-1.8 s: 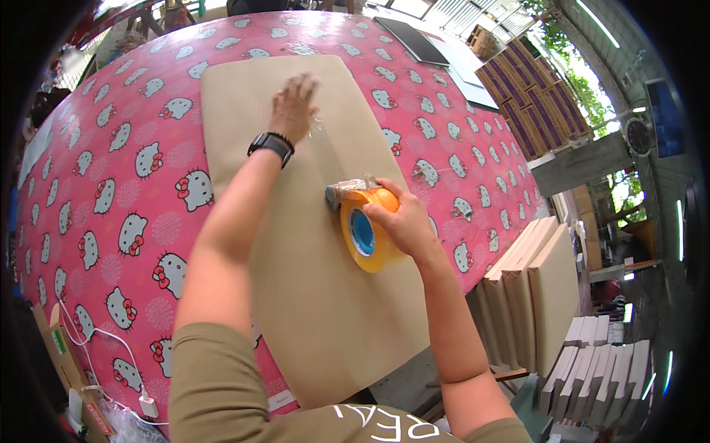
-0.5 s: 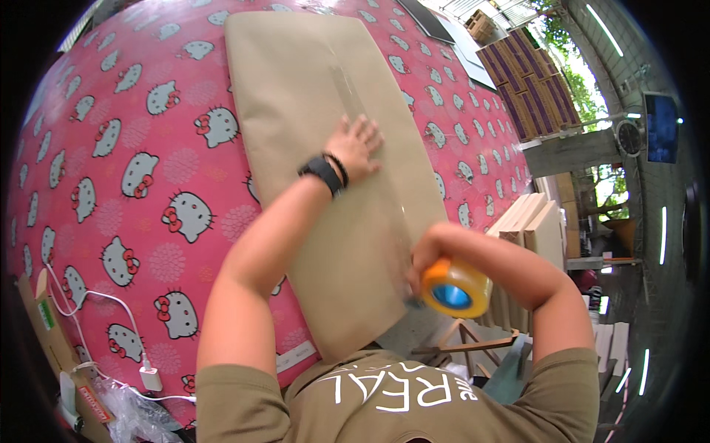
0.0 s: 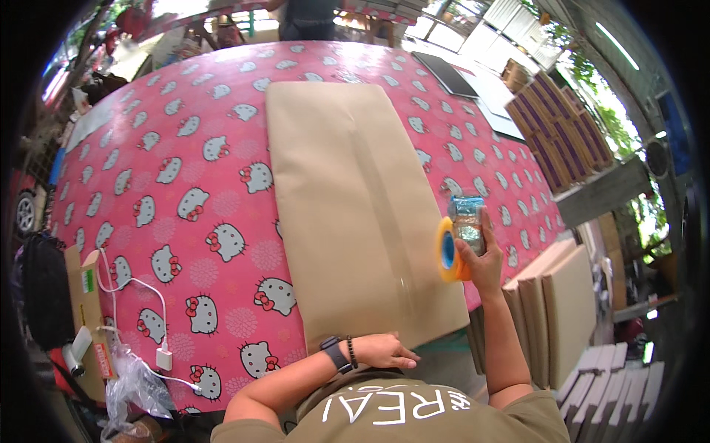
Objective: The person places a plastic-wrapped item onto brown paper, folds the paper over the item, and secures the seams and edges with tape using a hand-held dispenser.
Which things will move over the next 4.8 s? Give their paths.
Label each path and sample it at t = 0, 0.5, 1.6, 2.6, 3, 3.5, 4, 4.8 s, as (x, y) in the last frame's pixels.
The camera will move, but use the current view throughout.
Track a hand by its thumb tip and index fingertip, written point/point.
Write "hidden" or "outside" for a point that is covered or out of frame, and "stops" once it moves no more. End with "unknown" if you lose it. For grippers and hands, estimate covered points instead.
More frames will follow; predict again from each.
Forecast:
brown paper-wrapped package: (355, 199) (360, 214) (370, 218) (358, 208) (371, 205) (378, 212) (367, 201) (382, 210)
orange and blue tape dispenser: (459, 240) (486, 227) stops
left hand: (407, 362)/(414, 347) (288, 273)/(275, 251) (338, 125)/(325, 109) (315, 112)/(303, 104) (340, 250)/(345, 224) (352, 324)/(364, 282) (348, 314)/(357, 279) (351, 306)/(372, 289)
right hand: (459, 242)/(483, 208) (429, 241)/(432, 230) (436, 317)/(432, 313) (387, 294)/(385, 288) (373, 339)/(372, 326) (395, 320)/(395, 305) (418, 332)/(420, 328) (390, 319)/(379, 314)

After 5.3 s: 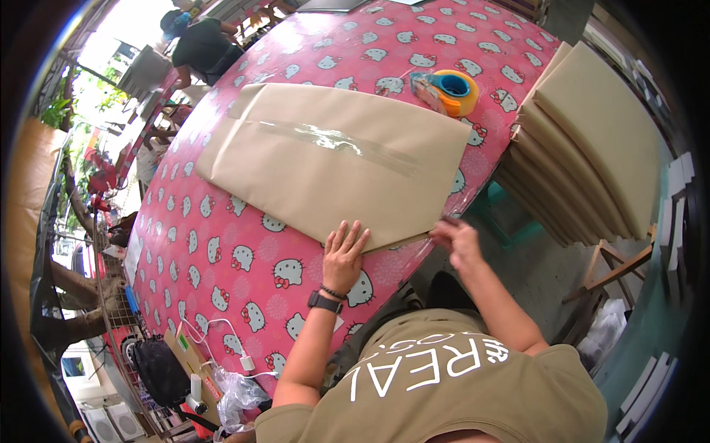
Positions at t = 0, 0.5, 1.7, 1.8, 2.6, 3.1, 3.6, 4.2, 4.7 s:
brown paper-wrapped package: (338, 158) (335, 154) (337, 153) (338, 153) (328, 220) (321, 227) (321, 226) (319, 229) (314, 222)
left hand: (364, 253)/(368, 231) (392, 152)/(383, 129) unknown
right hand: (440, 223)/(441, 218) (448, 146)/(440, 124) (405, 125)/(406, 141) (410, 130)/(408, 144) (418, 222)/(421, 214) (400, 258)/(373, 232) (368, 266)/(342, 243) (378, 298)/(362, 287) (421, 245)/(419, 237)

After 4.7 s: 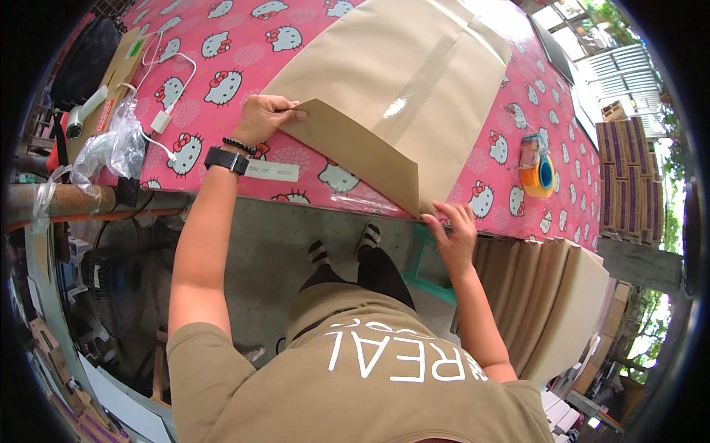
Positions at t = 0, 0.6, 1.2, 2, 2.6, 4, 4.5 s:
brown paper-wrapped package: (399, 94) (417, 78) (418, 78) (394, 71) (427, 87) (409, 80) (408, 56)
orange and blue tape dispenser: (538, 168) (538, 168) (538, 168) (538, 168) (538, 168) (480, 122) (403, 127)
left hand: (302, 113)/(297, 108) (368, 140)/(315, 127) (307, 138)/(288, 121) (367, 111)/(318, 111) (355, 135)/(343, 131) (356, 107)/(322, 83) (302, 58)/(281, 55)
right hand: (431, 212)/(438, 206) (400, 165)/(404, 173) (286, 102)/(277, 66) (307, 61)/(318, 62) (391, 136)/(409, 137) (512, 148)/(510, 98) (417, 156)/(421, 100)

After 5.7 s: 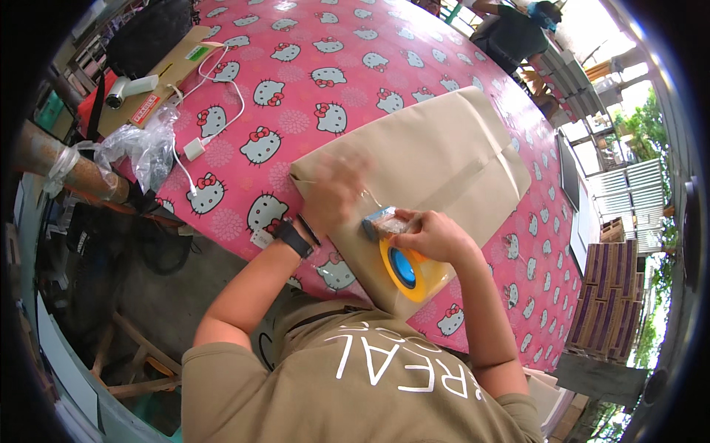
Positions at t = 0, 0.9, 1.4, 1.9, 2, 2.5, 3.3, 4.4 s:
brown paper-wrapped package: (416, 183) (408, 210) (421, 206) (421, 206) (436, 199) (430, 180) (458, 182) (473, 236)
orange and blue tape dispenser: (406, 255) (458, 317) hidden hidden hidden hidden (516, 312) (516, 312)
left hand: (365, 196)/(369, 162) (381, 199)/(375, 167) (432, 288)/(434, 254) (348, 179)/(355, 162) (355, 155)/(345, 134) (332, 204)/(322, 218) (412, 101)/(401, 99) (340, 285)/(346, 268)
right hand: (396, 241)/(403, 218) (438, 309)/(446, 292) (436, 271)/(439, 245) (475, 274)/(492, 254) (471, 267)/(487, 247) (472, 213)/(486, 197) (475, 259)/(469, 262) (423, 333)/(422, 315)

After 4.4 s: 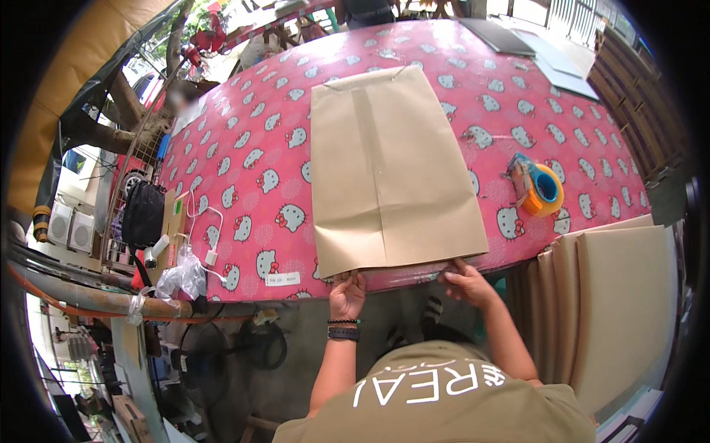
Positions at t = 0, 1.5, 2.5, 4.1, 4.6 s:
brown paper-wrapped package: (388, 166) (375, 154) (381, 149) (385, 171) (380, 167)
left hand: (344, 278)/(338, 263) (346, 192)/(348, 171) (348, 235)/(353, 199) (342, 224)/(350, 194) (341, 222)/(358, 207)
right hand: (448, 274)/(444, 259) (333, 282)/(334, 262) (400, 233)/(409, 223) (325, 255)/(344, 230) (359, 251)/(361, 252)

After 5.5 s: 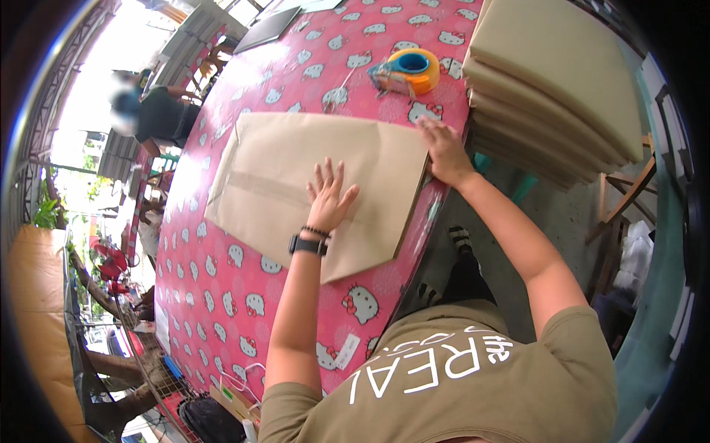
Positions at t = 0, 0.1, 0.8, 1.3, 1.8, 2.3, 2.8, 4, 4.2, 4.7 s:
brown paper-wrapped package: (316, 188) (317, 184) (301, 185) (307, 176) (303, 180) (304, 190) (306, 205) (308, 241) stops
left hand: (360, 192)/(340, 164) (372, 154)/(352, 134) (372, 151)/(355, 123) (364, 132)/(333, 108) unknown
right hand: (427, 149)/(423, 129) (420, 145)/(412, 131) (395, 187)/(389, 181) (439, 225)/(424, 224) (370, 145)/(370, 161) (403, 190)/(408, 201) (373, 147)/(380, 146) (395, 244)/(358, 229) (385, 248)/(351, 231) (284, 320)/(263, 311)

